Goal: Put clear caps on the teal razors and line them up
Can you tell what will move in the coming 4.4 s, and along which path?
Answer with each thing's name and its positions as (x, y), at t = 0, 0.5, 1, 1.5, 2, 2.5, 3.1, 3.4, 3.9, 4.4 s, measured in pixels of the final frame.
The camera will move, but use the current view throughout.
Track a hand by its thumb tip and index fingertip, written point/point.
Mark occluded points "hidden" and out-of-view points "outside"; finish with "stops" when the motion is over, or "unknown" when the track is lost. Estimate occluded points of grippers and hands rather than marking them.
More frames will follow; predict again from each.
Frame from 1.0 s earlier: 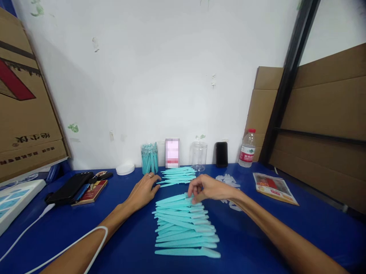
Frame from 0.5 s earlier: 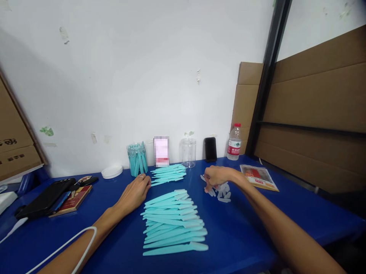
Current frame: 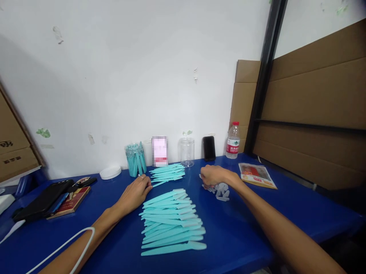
teal razor: hidden (165, 182) (162, 184) (162, 184) (161, 181) (154, 172) (159, 172) (160, 175) (161, 175) (162, 180)
clear razor cap: (201, 177) (198, 184) (178, 179) (178, 175) (178, 171) (179, 167) (173, 170) (172, 172) (172, 172) (171, 177)
left hand: (151, 185)/(150, 188) (153, 186)/(151, 188) (153, 189)/(156, 187) (151, 188)/(159, 185) (152, 184)/(150, 181) (137, 177)/(141, 179) (146, 181)/(149, 184) (148, 182)/(150, 185) (148, 183)/(151, 186) (151, 186)/(155, 189)
right hand: (209, 187)/(210, 189) (202, 185)/(201, 184) (182, 179)/(177, 182) (183, 177)/(173, 179) (185, 179)/(174, 179) (180, 170)/(177, 169) (176, 174)/(175, 173) (175, 175)/(174, 171) (175, 176)/(174, 172) (173, 179)/(173, 175)

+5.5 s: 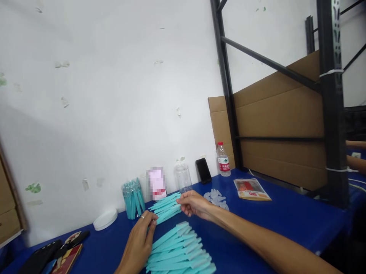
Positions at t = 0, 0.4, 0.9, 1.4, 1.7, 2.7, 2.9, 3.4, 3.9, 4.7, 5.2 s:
teal razor: (168, 209) (168, 208) (168, 214) (168, 218) (171, 223) hidden hidden hidden hidden hidden hidden
clear razor cap: (178, 202) (182, 198) (178, 208) (177, 214) (178, 219) hidden hidden hidden hidden hidden hidden
clear razor cap: hidden hidden hidden hidden hidden hidden hidden hidden hidden (197, 200) (183, 199)
left hand: (156, 220)/(158, 225) (152, 217)/(153, 221) (158, 221)/(157, 226) (158, 220)/(160, 224) (160, 225)/(162, 228) (152, 227)/(156, 224) (152, 229)/(157, 222) (155, 226)/(158, 221) (151, 226)/(155, 227) (153, 223)/(153, 228) (153, 220)/(151, 227)
right hand: (175, 200)/(182, 204) (184, 198)/(184, 196) (179, 208)/(179, 207) (178, 215)/(178, 214) (182, 220)/(181, 220) (192, 201)/(189, 202) (199, 194)/(198, 195) (202, 208)/(204, 204) (200, 205)/(200, 199) (195, 201)/(197, 199) (185, 200)/(185, 197)

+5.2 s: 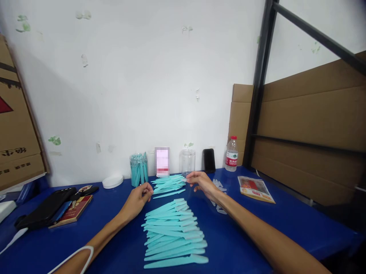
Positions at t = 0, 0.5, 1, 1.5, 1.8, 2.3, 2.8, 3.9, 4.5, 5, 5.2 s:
teal razor: (166, 186) (168, 185) (169, 185) (169, 187) (171, 190) (171, 204) (174, 205) hidden hidden hidden hidden
clear razor cap: (185, 180) (182, 180) (182, 179) (180, 183) (182, 188) (182, 199) (185, 202) hidden hidden hidden hidden
clear razor cap: hidden hidden hidden hidden hidden hidden hidden (197, 181) (186, 179) (182, 185) (181, 185)
left hand: (154, 190)/(151, 196) (156, 192)/(153, 197) (156, 192)/(153, 197) (158, 194)/(154, 199) (158, 195)/(155, 199) (159, 205)/(155, 210) (157, 200)/(156, 203) (153, 193)/(152, 199) (154, 193)/(152, 199) (156, 194)/(154, 200) (158, 195)/(155, 202)
right hand: (187, 181)/(187, 179) (185, 181)/(185, 178) (186, 180)/(185, 177) (182, 185)/(182, 183) (185, 190)/(185, 187) (186, 199)/(187, 199) (185, 194)/(186, 196) (198, 185)/(198, 185) (188, 178)/(189, 180) (183, 183)/(185, 185) (182, 183)/(184, 185)

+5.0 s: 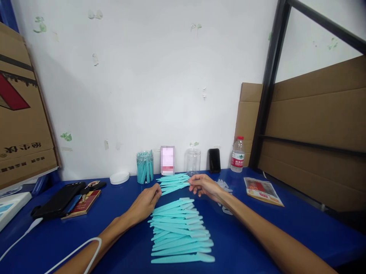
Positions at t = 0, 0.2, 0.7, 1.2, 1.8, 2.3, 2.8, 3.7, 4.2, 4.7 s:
teal razor: (175, 188) (176, 188) (176, 195) (183, 207) hidden hidden hidden hidden hidden hidden
clear razor cap: (188, 183) (187, 183) (189, 192) (194, 206) hidden hidden hidden hidden hidden hidden
teal razor: hidden hidden hidden hidden hidden hidden (169, 191) (164, 185) (163, 182) (159, 181)
left hand: (162, 192)/(160, 197) (165, 192)/(161, 198) (165, 192)/(162, 198) (162, 187)/(157, 199) (159, 194)/(165, 192) (159, 194)/(165, 192) (158, 195)/(160, 195) (156, 193)/(155, 188) (157, 194)/(156, 188) (151, 191)/(150, 185)
right hand: (189, 182)/(191, 184) (188, 182)/(190, 184) (193, 193)/(192, 193) (194, 207)/(194, 206) (203, 182)/(203, 184) (220, 174)/(224, 173) (215, 180)/(217, 180) (204, 172)/(204, 175) (210, 164)/(210, 164) unknown

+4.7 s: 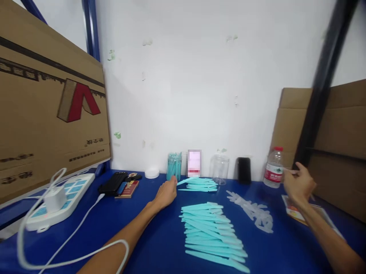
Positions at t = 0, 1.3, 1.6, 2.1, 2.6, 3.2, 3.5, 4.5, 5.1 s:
teal razor: (188, 181) (193, 185) (195, 186) (199, 185) (201, 184) (202, 187) (202, 190) (220, 181) (208, 204)
clear razor cap: hidden (312, 171) (263, 169) (219, 185) (217, 184) (214, 186) (211, 190) (231, 188) (219, 204)
left hand: (181, 189)/(179, 183) (186, 187)/(184, 184) (190, 186)/(188, 182) (191, 186)/(190, 185) (194, 188)/(192, 191) (195, 189)/(192, 193) (196, 191)/(193, 195) (186, 187)/(188, 189) (184, 191)/(189, 189)

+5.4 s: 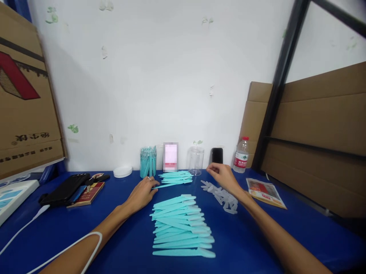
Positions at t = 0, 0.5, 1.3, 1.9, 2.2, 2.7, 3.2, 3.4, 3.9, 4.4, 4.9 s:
teal razor: hidden (169, 186) (169, 188) (169, 186) (168, 188) (172, 182) (176, 185) (177, 185) (178, 186) (176, 186) (178, 181)
clear razor cap: hidden hidden (200, 177) (200, 180) (207, 170) (193, 181) (191, 179) (191, 179) (188, 181) (186, 184) (189, 178)
left hand: (157, 188)/(161, 187) (156, 187)/(158, 189) (159, 190)/(159, 193) (158, 185)/(159, 190) (158, 188)/(157, 191) (163, 185)/(161, 191) (166, 187)/(164, 193) (166, 187)/(164, 193) (167, 187)/(166, 193) (164, 182)/(163, 189) (167, 181)/(169, 184)
right hand: (208, 171)/(206, 174) (206, 187)/(203, 186) (202, 177)/(203, 179) (201, 178)/(199, 177) (207, 172)/(205, 171) (197, 179)/(195, 180) (195, 177)/(194, 178) (196, 176)/(195, 177) (192, 179)/(192, 181) (189, 182)/(190, 184) (208, 164)/(210, 152)

